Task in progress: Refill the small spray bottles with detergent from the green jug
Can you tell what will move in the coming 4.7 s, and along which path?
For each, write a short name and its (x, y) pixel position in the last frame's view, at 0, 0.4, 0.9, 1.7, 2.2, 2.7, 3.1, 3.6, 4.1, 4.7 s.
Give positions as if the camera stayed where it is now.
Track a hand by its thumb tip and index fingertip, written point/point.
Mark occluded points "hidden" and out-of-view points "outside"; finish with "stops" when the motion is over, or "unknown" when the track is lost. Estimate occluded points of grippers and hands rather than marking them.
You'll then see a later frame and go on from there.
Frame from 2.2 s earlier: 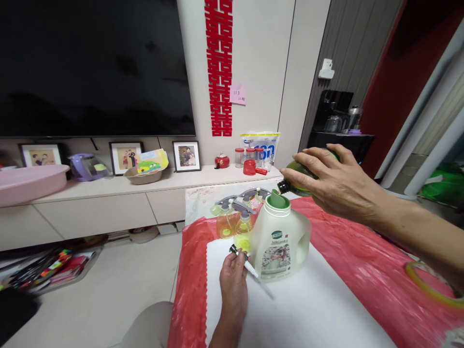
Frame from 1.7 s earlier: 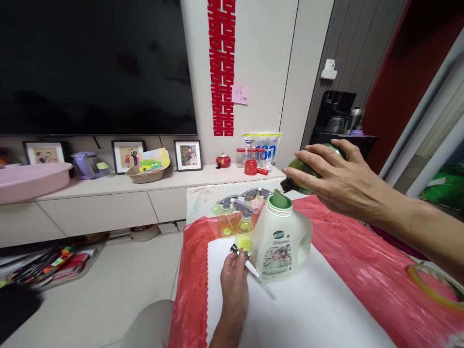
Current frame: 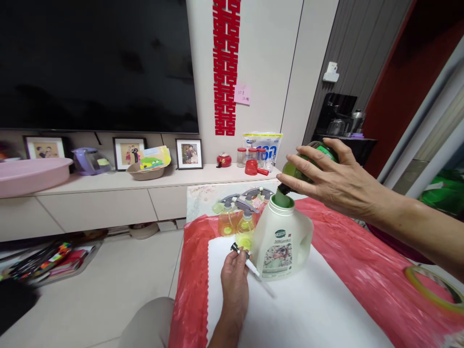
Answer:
dark green round bottle: (304, 166) (312, 195) (322, 329) (276, 340) (274, 334) (282, 337) outside outside (269, 345) (227, 259)
black pump head with white tube: (245, 259) (241, 259) (222, 254) (237, 298) (254, 313) (265, 311) (273, 329) (272, 334) (262, 306) (223, 234)
left hand: (245, 250)/(240, 253) (239, 247)/(236, 251) (221, 240)/(220, 244) (246, 294)/(232, 279) (261, 316)/(255, 290) (272, 321)/(264, 290) (277, 330)/(272, 295) (285, 344)/(271, 292) outside/(257, 289) (239, 276)/(217, 238)
right hand: (311, 178)/(281, 177) (310, 205)/(303, 172) (319, 343)/(307, 267) outside/(265, 284) outside/(264, 283) outside/(266, 286) outside/(269, 289) outside/(263, 291) outside/(261, 282) (330, 257)/(330, 237)

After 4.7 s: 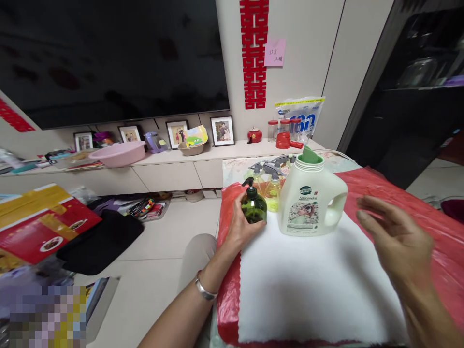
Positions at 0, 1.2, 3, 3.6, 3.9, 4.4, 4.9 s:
pale green detergent jug: (310, 198) (316, 209) (361, 238) (335, 252) (328, 250) (387, 266) (370, 234)
left hand: (264, 222)/(246, 193) (293, 227)/(281, 197) (328, 219)/(341, 182) (352, 220)/(376, 176) (340, 209)/(348, 176) (338, 225)/(333, 203) (320, 214)/(319, 172)
right hand: (359, 212)/(365, 198) (341, 218)/(339, 211) (342, 279)/(348, 251) (341, 283)/(322, 260) (350, 288)/(352, 296) (416, 293)/(415, 294) (381, 265)/(367, 247)

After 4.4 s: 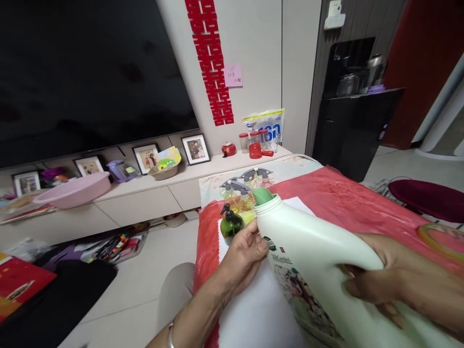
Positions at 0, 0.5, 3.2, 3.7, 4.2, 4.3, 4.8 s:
pale green detergent jug: (315, 276) (303, 247) (300, 206) (282, 212) stops
left hand: (280, 244)/(282, 218) (263, 237)/(263, 193) (253, 253)/(259, 250) (241, 252)/(247, 271) (236, 249)/(244, 280) stops
right hand: (344, 293)/(349, 290) (324, 269)/(317, 252) (318, 204)/(318, 201) (270, 264)/(272, 269) (271, 255)/(275, 280) stops

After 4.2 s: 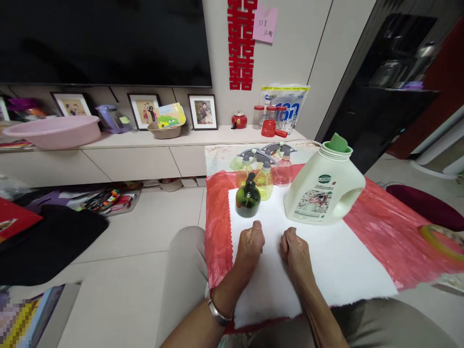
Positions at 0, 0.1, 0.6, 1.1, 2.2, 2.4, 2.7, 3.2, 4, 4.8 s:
dark green round bottle: (248, 200) (248, 200) (248, 200) (248, 200) (249, 197) (249, 197) (259, 204) (271, 214) (273, 212) (275, 213)
black pump head with white tube: (250, 182) (250, 182) (250, 182) (250, 182) (251, 182) (252, 183) (264, 190) (276, 198) (281, 197) (285, 199)
left hand: (257, 218)/(261, 248) (258, 218)/(260, 247) (260, 219)/(260, 246) (261, 219)/(262, 248) (254, 204)/(230, 183) (258, 204)/(235, 184) (266, 213)/(249, 190) (276, 218)/(266, 201) (280, 225)/(265, 200) (282, 227)/(267, 200)
right hand: (291, 229)/(288, 251) (290, 229)/(288, 252) (289, 229)/(287, 252) (288, 228)/(287, 253) (287, 234)/(277, 243) (288, 237)/(277, 240) (282, 237)/(281, 230) (270, 204)/(278, 200) (273, 201)/(281, 184) (270, 205)/(296, 177)

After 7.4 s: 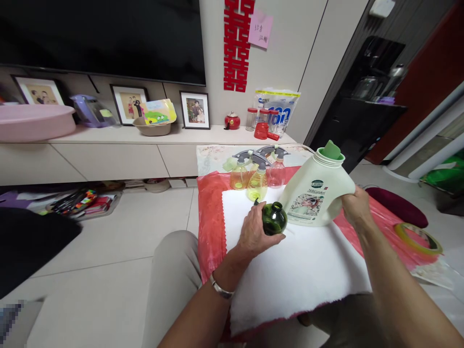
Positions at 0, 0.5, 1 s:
pale green detergent jug: (317, 192) (320, 199) (352, 219)
right hand: (336, 192)/(335, 188) (340, 197)/(342, 191) (383, 207)/(382, 195)

